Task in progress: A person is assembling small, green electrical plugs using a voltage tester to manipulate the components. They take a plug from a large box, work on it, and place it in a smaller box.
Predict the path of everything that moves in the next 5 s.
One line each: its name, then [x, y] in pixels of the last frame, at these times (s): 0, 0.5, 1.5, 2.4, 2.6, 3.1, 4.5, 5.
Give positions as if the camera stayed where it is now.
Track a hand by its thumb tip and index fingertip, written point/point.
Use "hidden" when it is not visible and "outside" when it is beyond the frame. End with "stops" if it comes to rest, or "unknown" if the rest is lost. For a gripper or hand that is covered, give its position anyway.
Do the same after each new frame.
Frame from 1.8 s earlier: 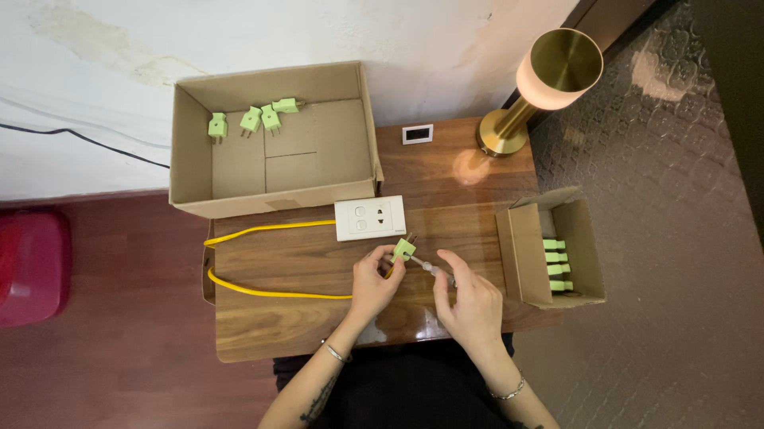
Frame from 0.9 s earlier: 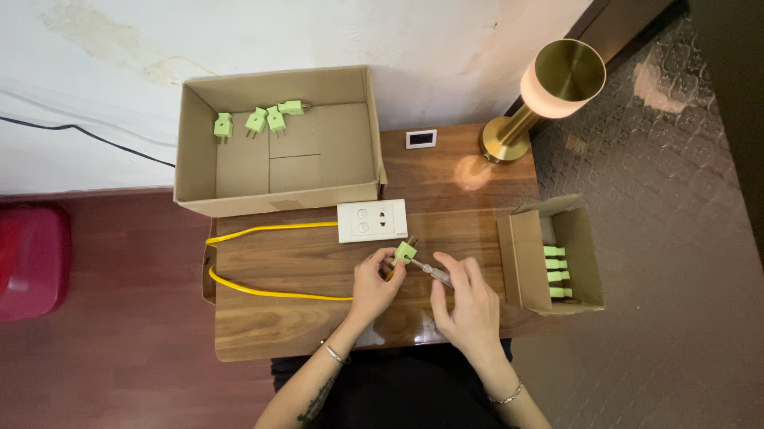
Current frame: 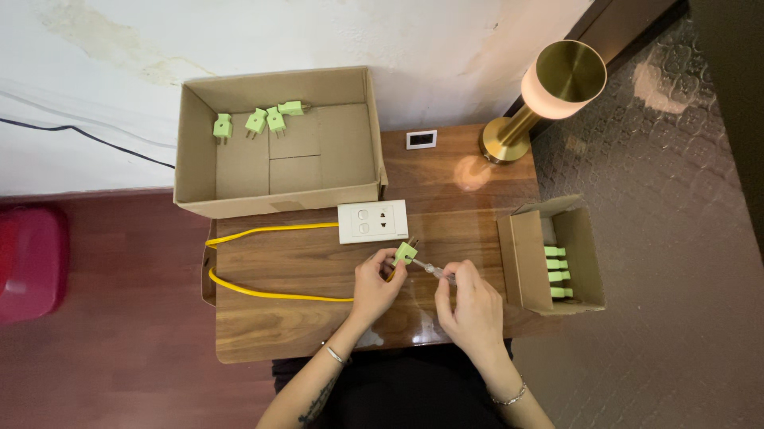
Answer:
clear-handled voltage tester screwdriver: [434, 271] [433, 273] [432, 277] [430, 275] [430, 275] [432, 273] [452, 231] [451, 233]
right hand: [444, 283]/[449, 278] [443, 277]/[448, 283] [443, 289]/[443, 285] [436, 286]/[443, 283] [433, 284]/[444, 284] [435, 276]/[450, 283] [457, 249]/[463, 247] [401, 264]/[390, 252]

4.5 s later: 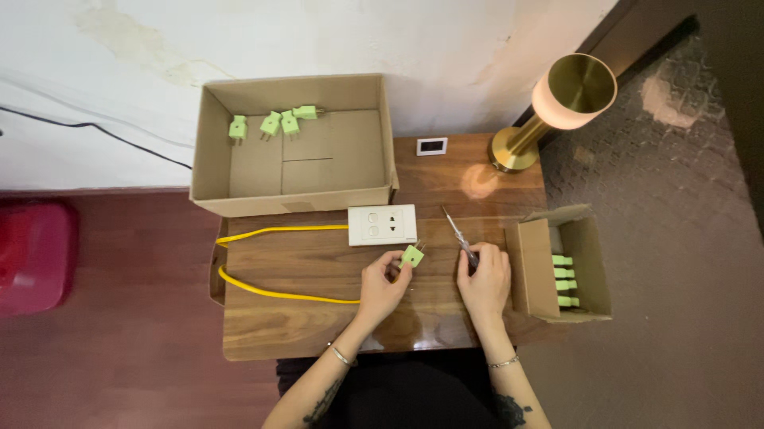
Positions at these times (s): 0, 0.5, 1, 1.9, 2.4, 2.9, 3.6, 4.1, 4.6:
green plug on yellow cord: [412, 256] [413, 252] [398, 228] [394, 220] stops
left hand: [407, 267]/[407, 259] [407, 265]/[407, 262] [400, 273]/[404, 270] [380, 234]/[368, 218] [381, 235]/[373, 221] [380, 235]/[372, 220] [366, 231]/[353, 212] [367, 231]/[355, 212] [380, 234]/[372, 216]
right hand: [464, 255]/[471, 253] [410, 268]/[399, 255] [396, 234]/[391, 227] [381, 225]/[386, 214] stops

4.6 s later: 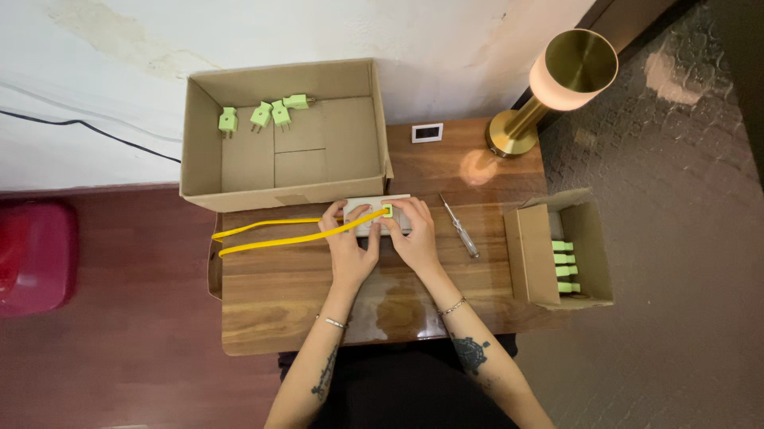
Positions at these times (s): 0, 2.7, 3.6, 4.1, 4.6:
right hand: [379, 217]/[383, 203] outside [386, 220]/[388, 199] stops

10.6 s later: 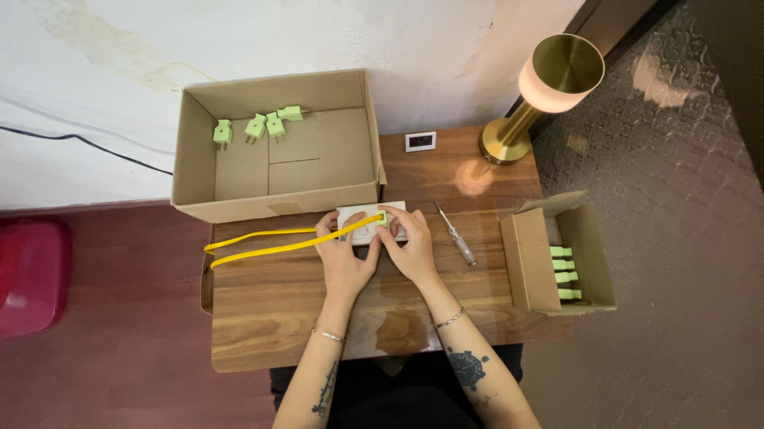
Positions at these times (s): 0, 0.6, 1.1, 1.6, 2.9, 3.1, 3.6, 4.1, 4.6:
left hand: [380, 237]/[364, 214] [379, 237]/[363, 214] [379, 237]/[363, 215] [379, 237]/[364, 215] [378, 236]/[364, 216] [378, 235]/[363, 216] [378, 237]/[367, 217] [353, 227]/[344, 210] [360, 227]/[345, 209]

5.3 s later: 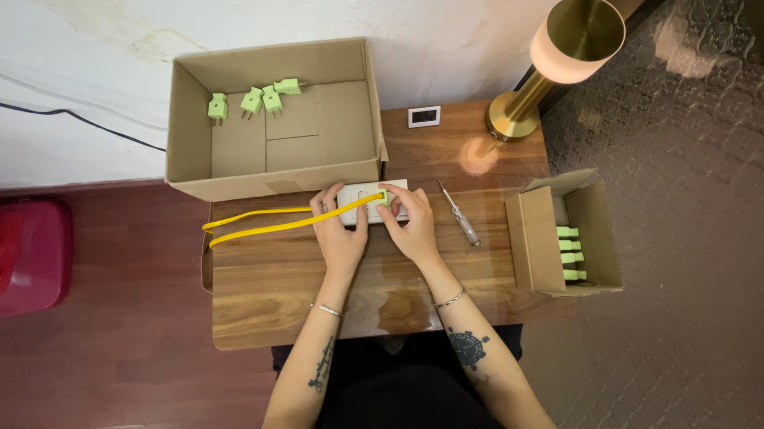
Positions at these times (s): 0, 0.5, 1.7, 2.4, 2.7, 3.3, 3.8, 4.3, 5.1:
left hand: [361, 205]/[343, 183] [368, 205]/[344, 184] [382, 219]/[363, 191] stops

